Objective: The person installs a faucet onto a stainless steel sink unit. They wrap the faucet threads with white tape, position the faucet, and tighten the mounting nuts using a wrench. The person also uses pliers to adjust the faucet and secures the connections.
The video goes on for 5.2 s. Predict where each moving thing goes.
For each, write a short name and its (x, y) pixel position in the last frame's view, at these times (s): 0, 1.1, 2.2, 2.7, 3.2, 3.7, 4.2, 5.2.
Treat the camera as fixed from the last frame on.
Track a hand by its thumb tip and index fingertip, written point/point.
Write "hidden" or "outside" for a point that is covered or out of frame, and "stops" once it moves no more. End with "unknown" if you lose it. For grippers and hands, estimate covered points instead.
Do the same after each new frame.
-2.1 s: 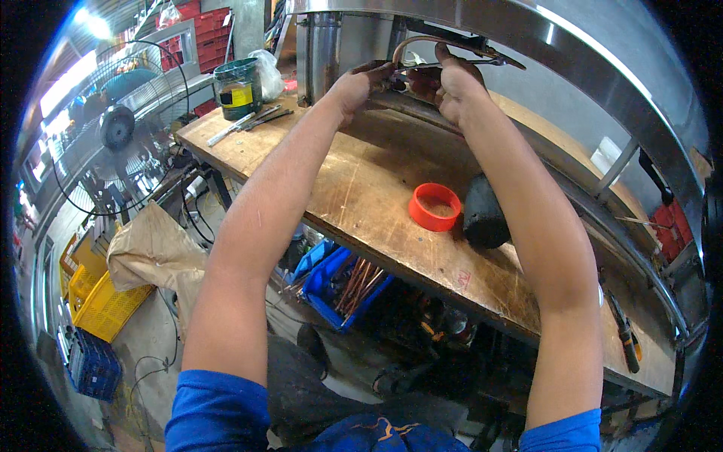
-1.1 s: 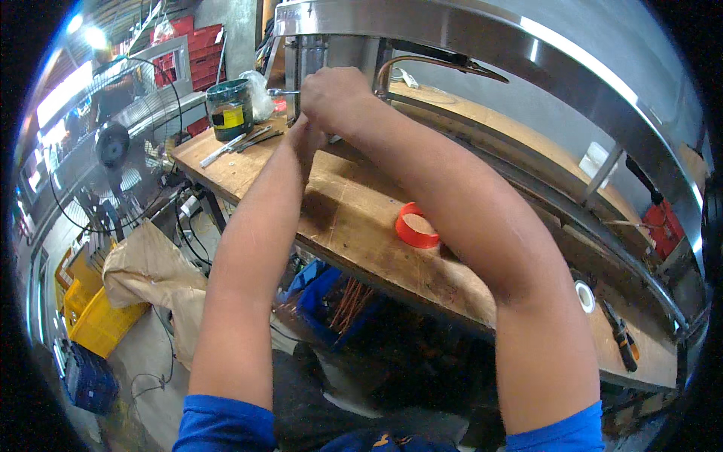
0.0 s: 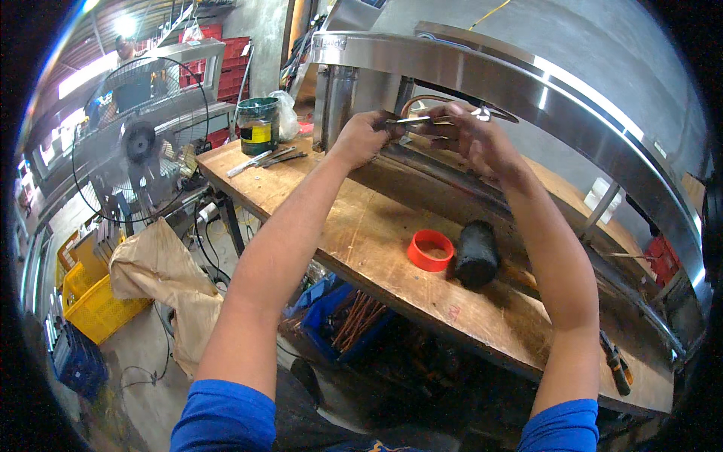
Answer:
large silver combination wrench: (432, 119) (439, 128) (419, 132) (421, 132) (419, 132) (433, 135) (446, 145) hidden
left hand: (401, 131)/(398, 125) (384, 94)/(395, 118) (387, 92)/(397, 117) (384, 95)/(396, 119) (387, 95)/(397, 117) (384, 94)/(386, 113) (385, 98)/(392, 115) (397, 118)/(408, 129)
right hand: (452, 109)/(426, 110) (436, 130)/(435, 132) (430, 128)/(427, 126) (433, 132)/(431, 131) (424, 122)/(430, 128) (456, 149)/(447, 143) (480, 160)/(474, 153) (363, 140)/(356, 128)

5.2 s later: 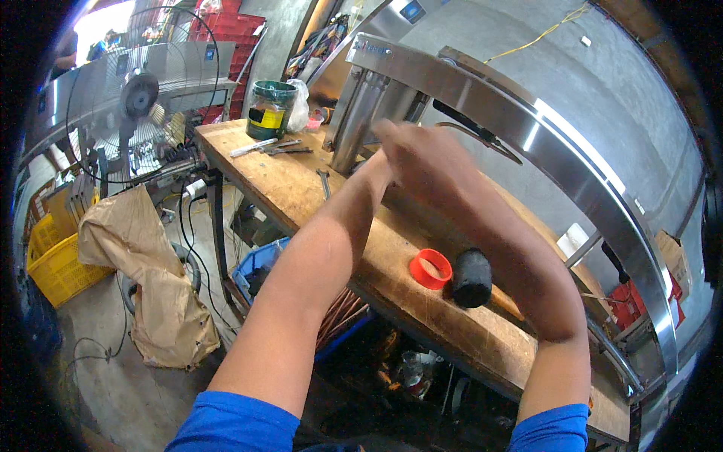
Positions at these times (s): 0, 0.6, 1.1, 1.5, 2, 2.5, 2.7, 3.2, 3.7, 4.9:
large silver combination wrench: hidden (390, 154) (381, 248) (377, 256) (394, 222) (466, 156) (450, 161) (446, 162) (459, 168) (453, 178)
left hand: (408, 135)/(413, 147) (405, 132)/(412, 142) (406, 134)/(410, 142) (405, 130)/(407, 148) (384, 108)/(411, 132) (388, 110)/(395, 133) (394, 110)/(400, 134) (397, 109)/(402, 131) (398, 109)/(403, 131) (396, 111)/(397, 133)
right hand: (392, 153)/(387, 139) (396, 130)/(396, 123) (388, 224)/(379, 205) (385, 250)/(383, 240) (398, 238)/(398, 227) (474, 169)/(462, 156) (461, 169)/(446, 156) (457, 172)/(441, 157) (481, 182)/(483, 177) (469, 197)/(469, 184)

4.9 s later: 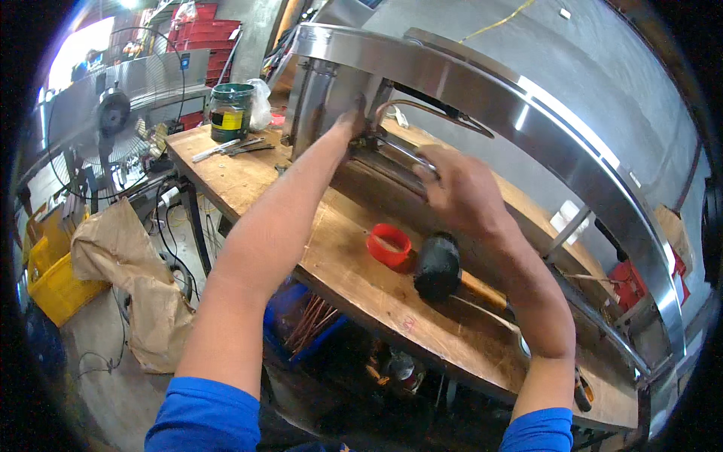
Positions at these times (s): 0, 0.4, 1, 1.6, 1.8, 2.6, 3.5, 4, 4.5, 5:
large silver combination wrench: (407, 153) (380, 150) (294, 103) hidden hidden (350, 98) (395, 142) (398, 144) (405, 146) (406, 147)
left hand: (357, 94)/(364, 116) (363, 97)/(376, 122) (374, 103)/(387, 123) (380, 107)/(391, 126) (382, 107)/(391, 126) (376, 98)/(388, 115) (393, 113)/(390, 123) (394, 114)/(390, 123) (391, 111)/(387, 120) (385, 104)/(384, 118)
right hand: (426, 171)/(426, 158) (384, 154)/(384, 143) (271, 103)/(289, 108) (267, 90)/(284, 87) (270, 91)/(295, 84) (303, 60)/(289, 50) (429, 176)/(411, 165) (437, 185)/(413, 173) (445, 184)/(419, 169) (441, 176)/(416, 158)

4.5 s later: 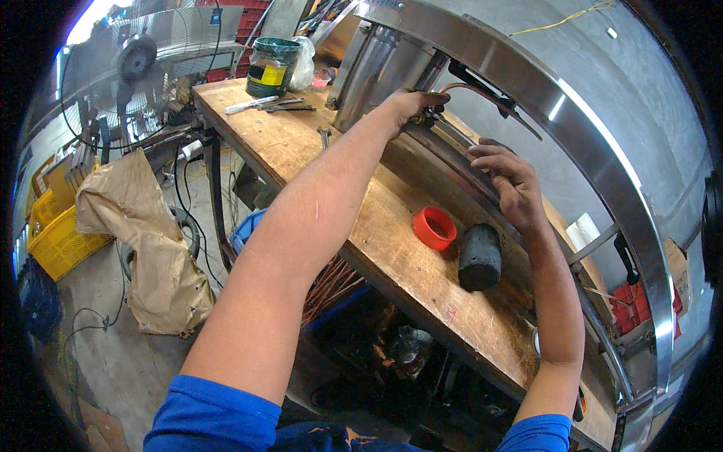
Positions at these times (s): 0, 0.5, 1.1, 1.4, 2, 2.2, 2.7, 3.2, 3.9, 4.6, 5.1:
large silver combination wrench: (463, 137) (463, 137) (411, 213) (414, 213) (429, 217) (425, 214) (451, 177) (450, 107) (462, 96) (464, 129) (459, 124)
red plastic ring: (434, 228) (434, 228) (415, 191) (411, 194) (427, 217) (422, 206) (442, 166) (450, 171) (449, 216) stops
left hand: (446, 97)/(439, 106) (442, 89)/(435, 103) (434, 84)/(439, 105) (433, 88)/(437, 113) (432, 91)/(435, 113) (432, 91)/(436, 109) (422, 64)/(417, 76) (442, 50)/(442, 59) (415, 36)/(427, 58) (412, 65)/(424, 103) (411, 65)/(418, 95)
right hand: (495, 181)/(474, 162) (492, 173)/(472, 150) (439, 159)/(427, 153) (418, 187)/(428, 174) (421, 211)/(441, 215) (423, 218)/(435, 211) (440, 181)/(443, 173) (442, 179)/(448, 166) (473, 142)/(476, 125) (475, 142)/(472, 134) (468, 136)/(463, 128)

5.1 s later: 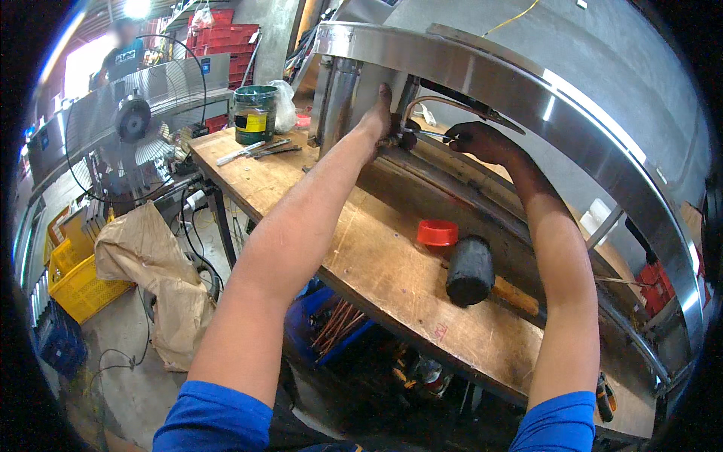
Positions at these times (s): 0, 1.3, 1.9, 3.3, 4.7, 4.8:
large silver combination wrench: (441, 137) (436, 137) (435, 144) (452, 152) (353, 132) (348, 127)
left hand: (383, 88)/(398, 116) (388, 90)/(401, 120) (374, 97)/(381, 124) (389, 95)/(392, 122) (413, 128)/(419, 127) (411, 128)/(417, 127)
right hand: (451, 147)/(446, 140) (446, 136)/(453, 145) (433, 150)/(464, 165) (477, 185)/(477, 155) (335, 139)/(320, 119) (307, 130)/(296, 112)

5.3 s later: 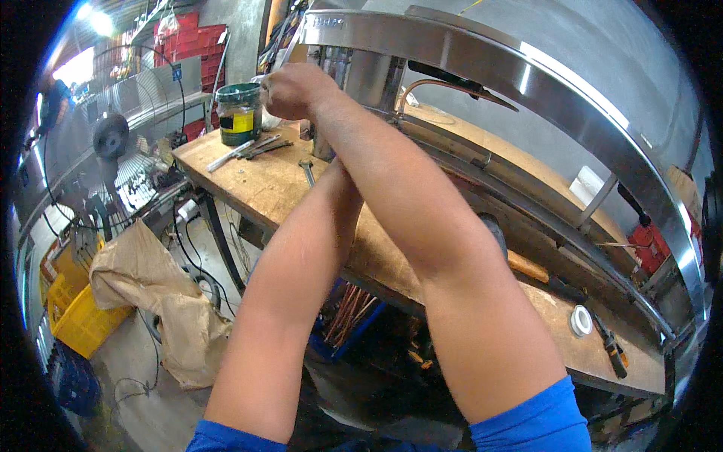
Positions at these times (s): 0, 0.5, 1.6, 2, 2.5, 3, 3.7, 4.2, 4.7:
large silver combination wrench: (322, 104) (358, 107) (438, 148) (439, 134) (441, 134) (440, 131) (435, 137) (362, 118) (343, 134)
left hand: (380, 130)/(385, 130) (372, 123)/(378, 125) (382, 99)/(395, 111) (381, 94)/(393, 109) (383, 94)/(394, 110) (382, 96)/(394, 111) (381, 105)/(390, 110) (396, 94)/(410, 100) (385, 107)/(397, 116)
right hand: (270, 97)/(276, 95) (302, 104)/(305, 103) (447, 172)/(440, 167) (460, 165)/(448, 148) (463, 157)/(453, 135) (468, 161)/(452, 139) (449, 157)/(430, 118) (337, 135)/(320, 93) (308, 143)/(301, 125)

